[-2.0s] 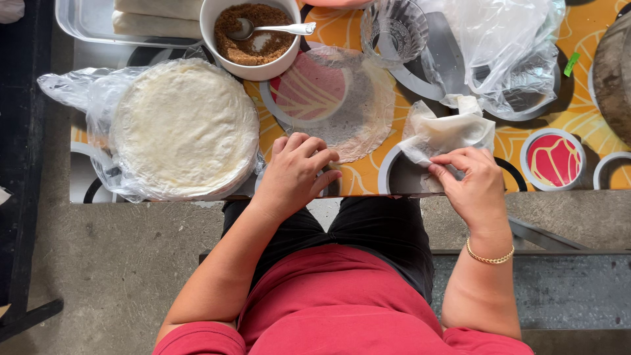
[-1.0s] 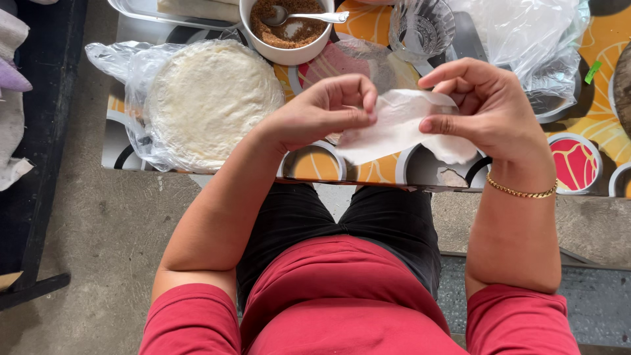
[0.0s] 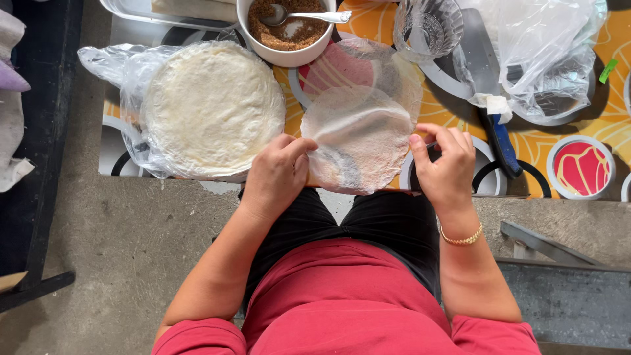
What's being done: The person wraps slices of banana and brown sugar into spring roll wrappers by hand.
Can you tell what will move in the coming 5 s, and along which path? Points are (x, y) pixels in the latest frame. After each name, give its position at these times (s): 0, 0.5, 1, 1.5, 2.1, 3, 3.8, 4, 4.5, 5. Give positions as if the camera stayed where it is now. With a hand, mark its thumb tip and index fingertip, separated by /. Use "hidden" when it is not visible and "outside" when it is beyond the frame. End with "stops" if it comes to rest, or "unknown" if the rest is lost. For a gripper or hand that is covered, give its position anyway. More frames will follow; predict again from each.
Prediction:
thin round spring roll wrapper: (357, 138) (366, 138) (389, 124) (370, 139) stops
torn wrapper scrap: (498, 105) (498, 105) (498, 105) (498, 105) (498, 105) (359, 154) (344, 113) stops
small torn wrapper strip: (480, 101) (480, 101) (480, 101) (480, 101) (480, 101) (480, 101) (486, 96) (487, 98) (484, 98) (445, 116)
left hand: (305, 157)/(313, 150) (350, 175)/(351, 151) (337, 111)/(344, 94) (326, 181)/(342, 168) (329, 184)/(344, 161) (368, 163)/(363, 124) (344, 143)/(344, 118) (339, 142)/(347, 121) (340, 143)/(341, 120) (335, 142)/(340, 121)
right hand: (407, 140)/(415, 130) (352, 170)/(364, 148) (428, 105)/(435, 92) (416, 179)/(409, 169) (454, 143)/(456, 133) (374, 157)/(368, 143) (490, 110)/(492, 104) (492, 104)/(494, 104) (477, 114)/(480, 103) (466, 114)/(474, 114)

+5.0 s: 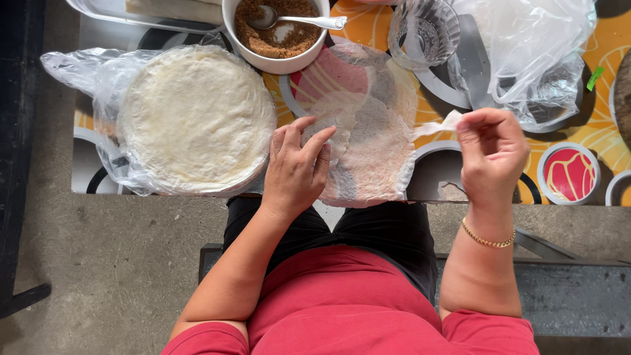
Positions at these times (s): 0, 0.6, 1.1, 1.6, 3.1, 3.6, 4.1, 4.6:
metal spoon: (298, 20) (298, 20) (298, 20) (299, 0) (307, 38) (309, 40) (341, 70) (386, 139)
small torn wrapper strip: (439, 125) (355, 154) stops
left hand: (327, 150)/(331, 129) (327, 149)/(331, 128) (355, 183)/(354, 154) (344, 166)/(335, 123) (335, 157)/(330, 128) (331, 155)/(330, 128) (304, 146)/(303, 126) (306, 148)/(309, 125)
right hand: (459, 122)/(466, 122) (372, 123)/(376, 103) (305, 19)/outside (332, 1)/outside (329, 44)/(325, 40) (331, 45)/(327, 43) (374, 81)/(368, 76) (411, 149)/(408, 141)

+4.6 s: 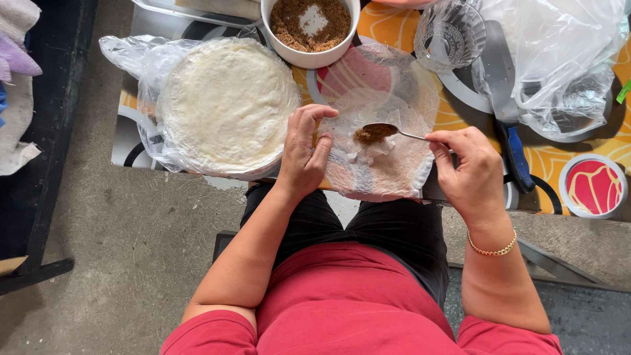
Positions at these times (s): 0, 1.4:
metal spoon: (406, 134) (345, 21)
right hand: (431, 143)/(429, 136) (368, 25)/(364, 18)

